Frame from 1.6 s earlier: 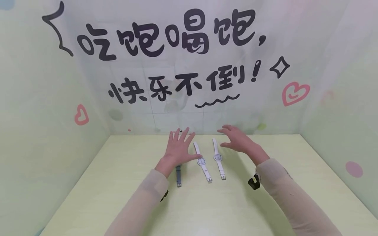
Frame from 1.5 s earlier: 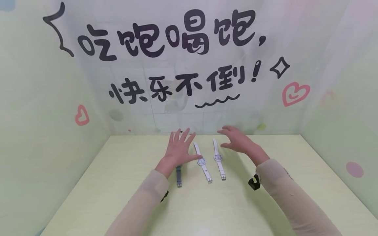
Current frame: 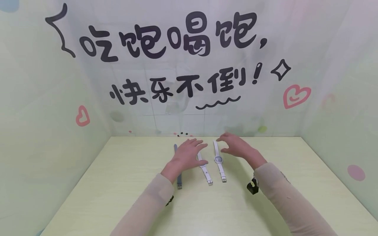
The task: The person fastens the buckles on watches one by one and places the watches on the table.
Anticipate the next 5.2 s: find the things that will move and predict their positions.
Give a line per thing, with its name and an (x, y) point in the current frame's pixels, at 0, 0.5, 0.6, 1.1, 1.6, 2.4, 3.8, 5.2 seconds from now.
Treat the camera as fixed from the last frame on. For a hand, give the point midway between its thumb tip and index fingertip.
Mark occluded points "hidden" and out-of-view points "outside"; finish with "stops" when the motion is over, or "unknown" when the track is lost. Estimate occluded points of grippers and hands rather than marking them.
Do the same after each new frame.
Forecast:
left hand: (202, 153) (204, 155) (204, 156) (207, 158) (211, 163) (214, 169) (216, 175) (215, 164)
right hand: (214, 146) (213, 147) (213, 148) (214, 149) (213, 151) (212, 153) (216, 156) (215, 157)

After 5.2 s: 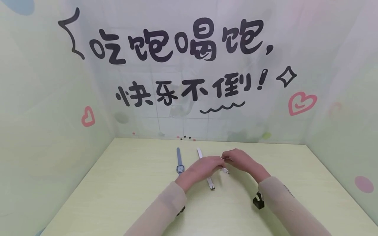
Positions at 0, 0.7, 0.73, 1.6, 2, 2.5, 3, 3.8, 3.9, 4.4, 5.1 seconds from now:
white watch with round face: (223, 166) (223, 164) (223, 164) (220, 160) (218, 158) (215, 155) (214, 152) (214, 149) (213, 149) stops
left hand: (218, 168) (216, 161) (216, 161) (215, 157) (214, 154) (212, 150) (211, 148) (208, 145) (207, 145) (203, 140) (200, 132)
right hand: (218, 162) (219, 162) (219, 162) (213, 160) (213, 159) (211, 159) (207, 162) (209, 150) (211, 149) (216, 145) (216, 146)

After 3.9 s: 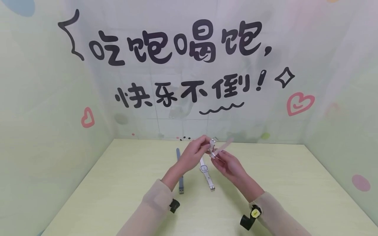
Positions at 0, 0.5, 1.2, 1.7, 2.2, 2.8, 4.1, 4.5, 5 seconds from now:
left hand: (207, 146) (203, 141) (200, 133) (200, 135) (199, 136) (199, 135) (202, 140) (203, 142) (205, 143)

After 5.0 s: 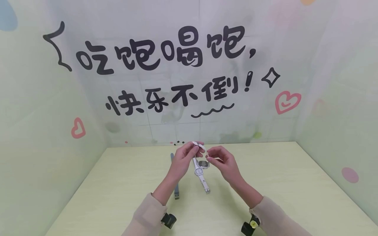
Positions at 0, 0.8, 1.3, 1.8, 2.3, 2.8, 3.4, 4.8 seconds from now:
white watch with round face: (203, 158) (203, 159) (203, 161) (203, 163) (202, 165) (203, 166) (200, 165) (197, 162)
left hand: (196, 146) (195, 148) (196, 150) (198, 153) (198, 153) (200, 154) (199, 157) (193, 155)
right hand: (202, 155) (201, 156) (198, 147) (191, 150) (193, 152) (196, 150) (197, 148) (201, 147)

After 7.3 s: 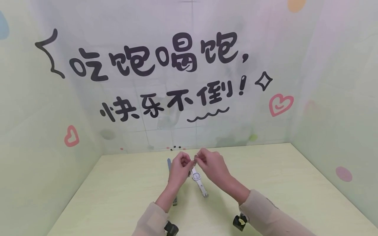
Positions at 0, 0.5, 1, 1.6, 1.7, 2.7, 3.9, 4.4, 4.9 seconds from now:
right hand: (190, 159) (190, 157) (194, 153) (197, 151) (197, 151) (193, 153) (193, 158) stops

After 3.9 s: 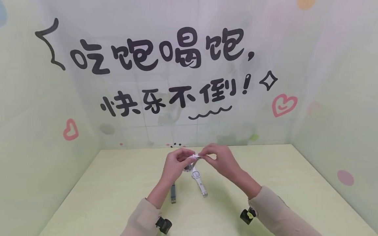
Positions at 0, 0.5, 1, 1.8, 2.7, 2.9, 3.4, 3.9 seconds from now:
left hand: (190, 155) (192, 158) (191, 159) (188, 159) (183, 158) (184, 161) (185, 159) (188, 158)
right hand: (194, 156) (193, 159) (194, 158) (188, 161) (190, 159) (191, 157) (192, 159) (193, 161)

